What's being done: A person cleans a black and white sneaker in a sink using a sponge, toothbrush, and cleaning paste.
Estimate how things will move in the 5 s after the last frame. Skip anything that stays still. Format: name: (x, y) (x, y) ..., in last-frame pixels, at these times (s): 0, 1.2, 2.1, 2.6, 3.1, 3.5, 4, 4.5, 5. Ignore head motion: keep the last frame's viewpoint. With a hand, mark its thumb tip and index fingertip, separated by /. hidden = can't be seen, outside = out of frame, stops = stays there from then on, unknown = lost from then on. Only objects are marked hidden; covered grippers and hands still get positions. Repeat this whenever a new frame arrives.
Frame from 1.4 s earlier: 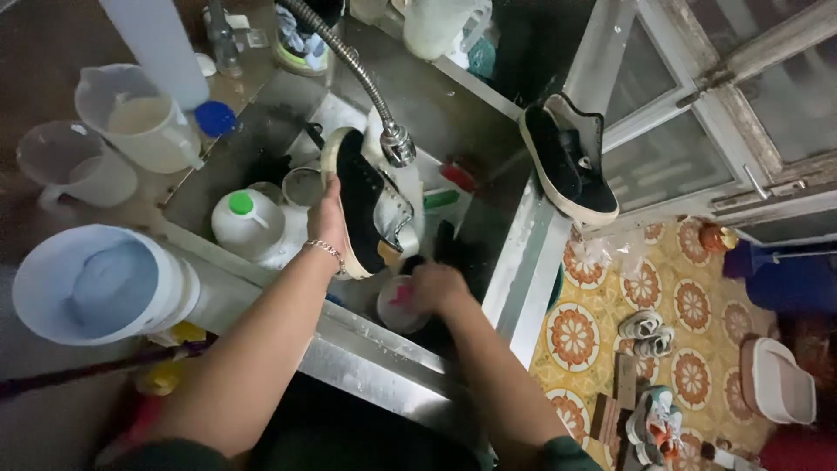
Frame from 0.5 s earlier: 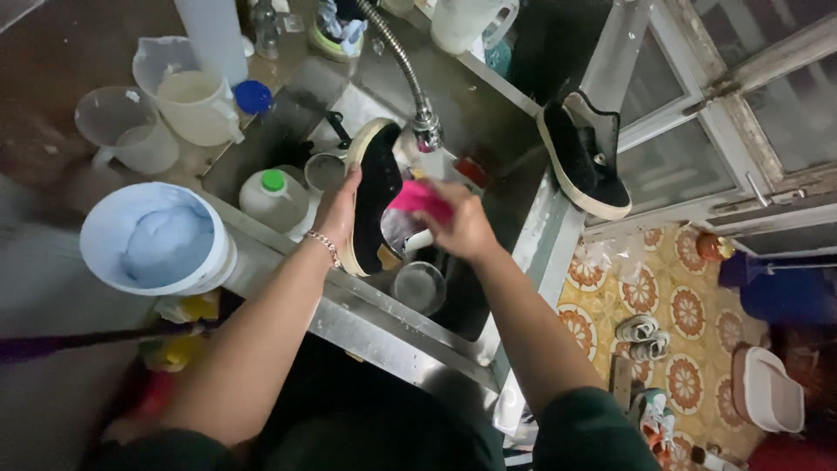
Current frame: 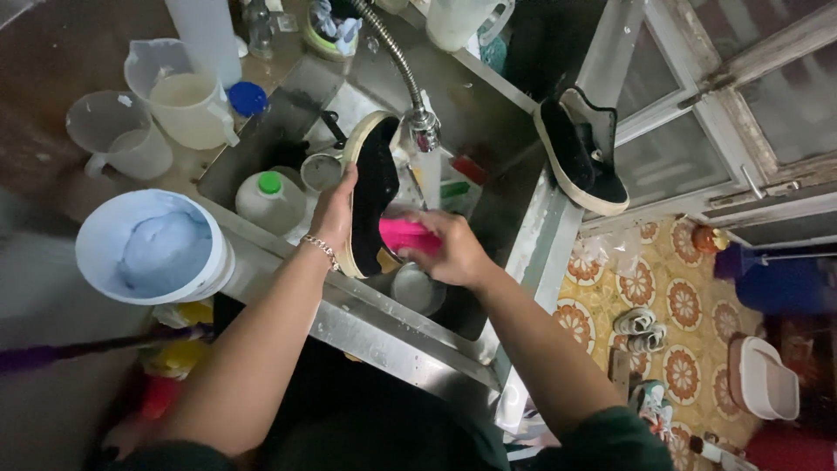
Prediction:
pink scrub brush: (409, 237) (416, 238) (414, 234) (418, 214) (430, 217) (434, 210) (434, 223) (425, 248) (438, 221)
left hand: (357, 158)/(354, 176) (361, 170)/(360, 173) (367, 170)/(363, 174) (378, 172)/(374, 172) (383, 178)/(381, 177) (379, 166)/(375, 177) (374, 165)/(367, 173) (367, 177)/(359, 182) (370, 173)/(363, 176)
right hand: (396, 255)/(403, 226) (413, 258)/(415, 238) (407, 251)/(410, 233) (404, 236)/(415, 222) (427, 235)/(433, 219) (431, 231)/(435, 207) (431, 241)/(436, 222) (417, 266)/(421, 254) (434, 235)/(440, 218)

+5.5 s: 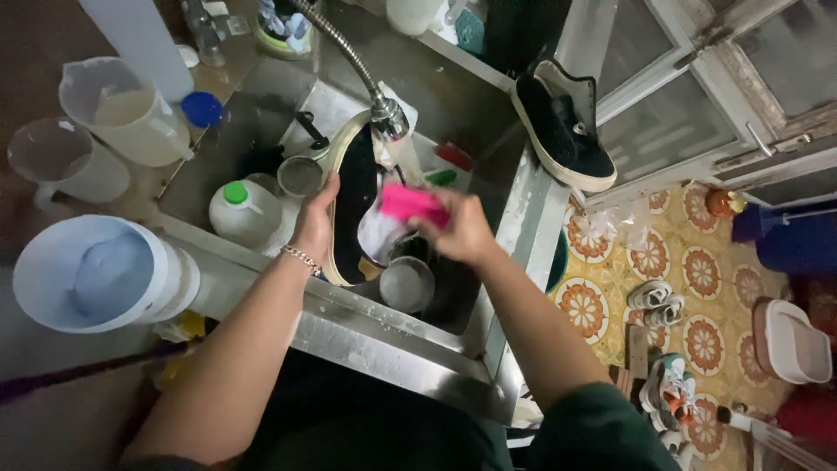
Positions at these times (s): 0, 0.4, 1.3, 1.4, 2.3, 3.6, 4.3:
black sneaker with white sole: (357, 199) (360, 207) (348, 191) (338, 184) (315, 185) (365, 284) (365, 313)
pink scrub brush: (413, 205) (399, 206) (417, 213) (449, 217) (417, 276) (472, 244) (482, 269)
left hand: (345, 175)/(347, 171) (345, 180)/(350, 176) (332, 164)/(333, 164) (314, 155)/(311, 162) (358, 234)/(321, 185) (334, 284)/(281, 263) (328, 334)/(311, 303)
right hand: (410, 224)/(417, 210) (391, 225)/(397, 209) (408, 228)/(420, 206) (435, 230)/(447, 214) (420, 290)/(429, 275) (455, 279)/(477, 229) (459, 291)/(485, 255)

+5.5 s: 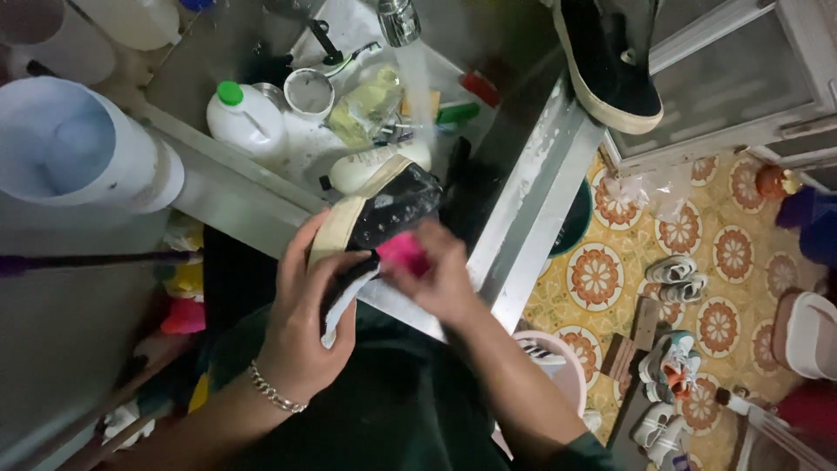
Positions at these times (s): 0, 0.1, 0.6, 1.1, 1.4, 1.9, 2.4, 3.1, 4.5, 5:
pink scrub brush: (403, 254) (406, 254) (407, 252) (435, 241) (430, 245) (431, 240) (401, 271) (433, 240) (429, 252) (393, 273)
right hand: (381, 263)/(391, 256) (382, 265)/(394, 261) (382, 266)/(391, 247) (420, 245)/(430, 234) (414, 248)/(423, 235) (415, 241)/(420, 234) (369, 285)/(375, 262) (415, 242)/(423, 235) (412, 253)/(417, 242) (364, 281)/(370, 253)

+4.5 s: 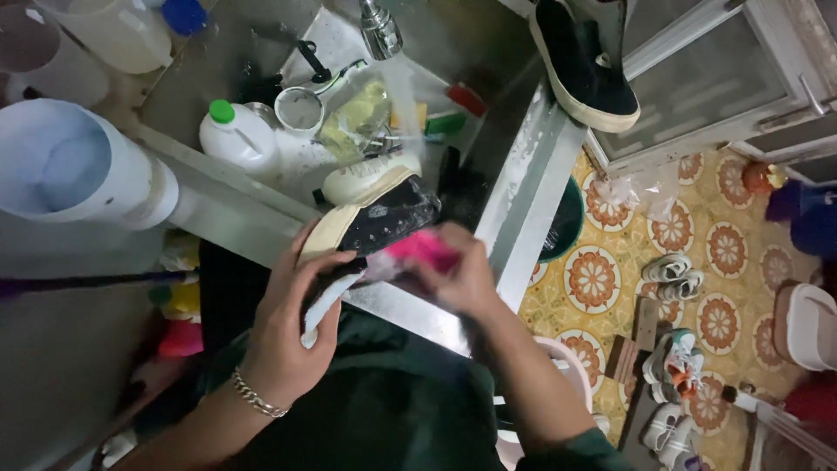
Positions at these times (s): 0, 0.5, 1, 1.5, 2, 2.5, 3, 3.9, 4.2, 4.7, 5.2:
black sneaker with white sole: (369, 229) (369, 227) (370, 222) (345, 220) (335, 157) (356, 125) (372, 118) (422, 108) (422, 95) (413, 92) (405, 105)
pink scrub brush: (420, 251) (386, 273) (403, 243) (412, 228) (414, 183) (399, 157) stops
left hand: (342, 293)/(347, 254) (345, 288)/(348, 249) (341, 281)/(341, 241) (304, 254)/(286, 223) (308, 157)/(259, 156) (289, 124)/(294, 138) (363, 113)/(332, 96) (401, 73)/(382, 70) (408, 63)/(389, 66) (411, 73)/(396, 60) (405, 79)/(398, 87)
right hand: (404, 256)/(409, 245) (358, 284)/(363, 257) (384, 244)/(383, 242) (404, 240)/(412, 228) (425, 151)/(426, 153) (401, 102)/(434, 89) (369, 107)/(419, 70) (450, 46)/(486, 49) (451, 38)/(484, 46) (405, 42)/(448, 47) (400, 51)/(436, 60)

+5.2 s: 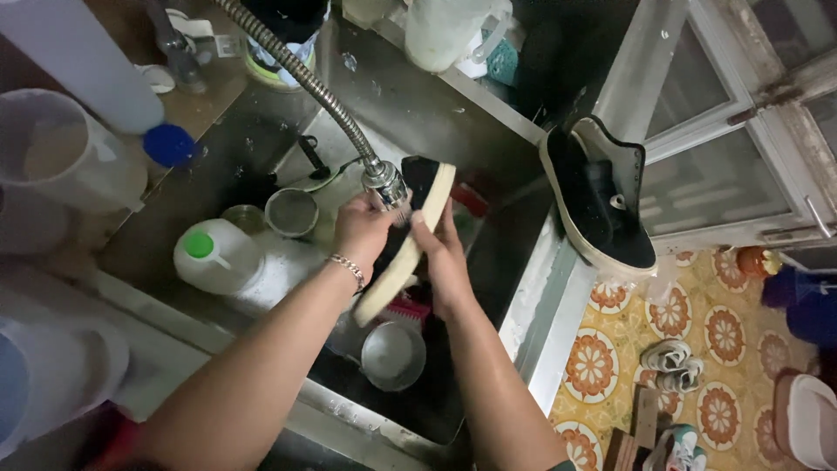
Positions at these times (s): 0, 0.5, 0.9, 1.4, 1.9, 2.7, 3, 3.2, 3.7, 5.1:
black sneaker with white sole: (407, 238) (418, 245) (423, 236) (419, 255) (414, 261) (418, 260) (415, 248) (413, 251) (421, 254) (397, 202)
left hand: (408, 205)/(400, 210) (443, 237)/(445, 236) (408, 224)/(391, 218) (418, 209)/(399, 217) (435, 204)/(392, 226) (432, 187)/(429, 215) (433, 189)/(424, 220) (428, 186)/(407, 190) (444, 195)/(444, 222) (376, 199)/(371, 223)
right hand: (406, 204)/(443, 194) (437, 226)/(418, 231) (440, 226)/(430, 230) (427, 241)/(414, 248) (419, 245)/(407, 258) (421, 235)/(400, 242) (420, 227)/(403, 234) (423, 231)/(404, 236) (427, 217)/(404, 226) (411, 195)/(396, 204)

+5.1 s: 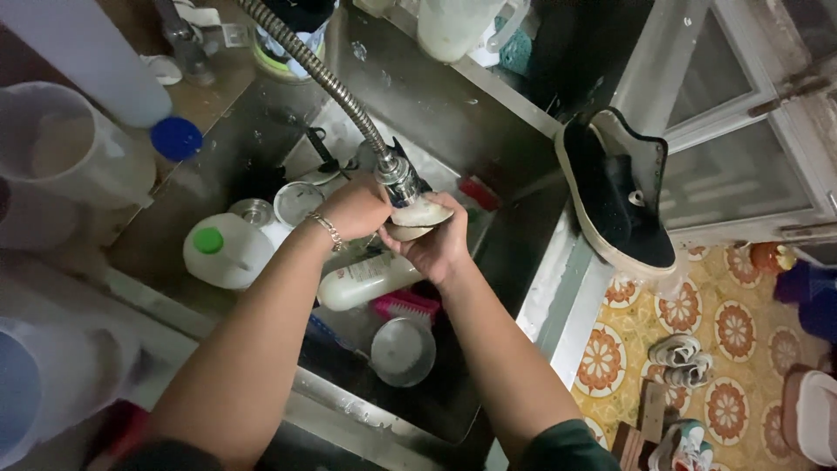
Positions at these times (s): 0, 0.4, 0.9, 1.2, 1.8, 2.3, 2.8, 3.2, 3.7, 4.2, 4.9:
black sneaker with white sole: (408, 199) (412, 198) (440, 261) (441, 278) (436, 277) (442, 273) (444, 268) stops
left hand: (387, 196)/(382, 220) (383, 198)/(386, 216) (405, 238)/(384, 175) (406, 252)/(384, 193) (384, 203)/(373, 204) (389, 220)/(375, 208) (392, 205)/(387, 209) (423, 230)/(407, 202) (398, 208)/(377, 193) (412, 206)/(389, 198) (403, 236)/(383, 227)
right hand: (423, 192)/(407, 201) (428, 193)/(412, 199) (477, 280)/(449, 279) (480, 313)/(448, 302) (492, 297)/(439, 293) (488, 295)/(457, 290) (493, 296)/(469, 293) (500, 300)/(464, 284) (503, 298)/(469, 297) (492, 297)/(473, 290) (488, 304)/(473, 267)

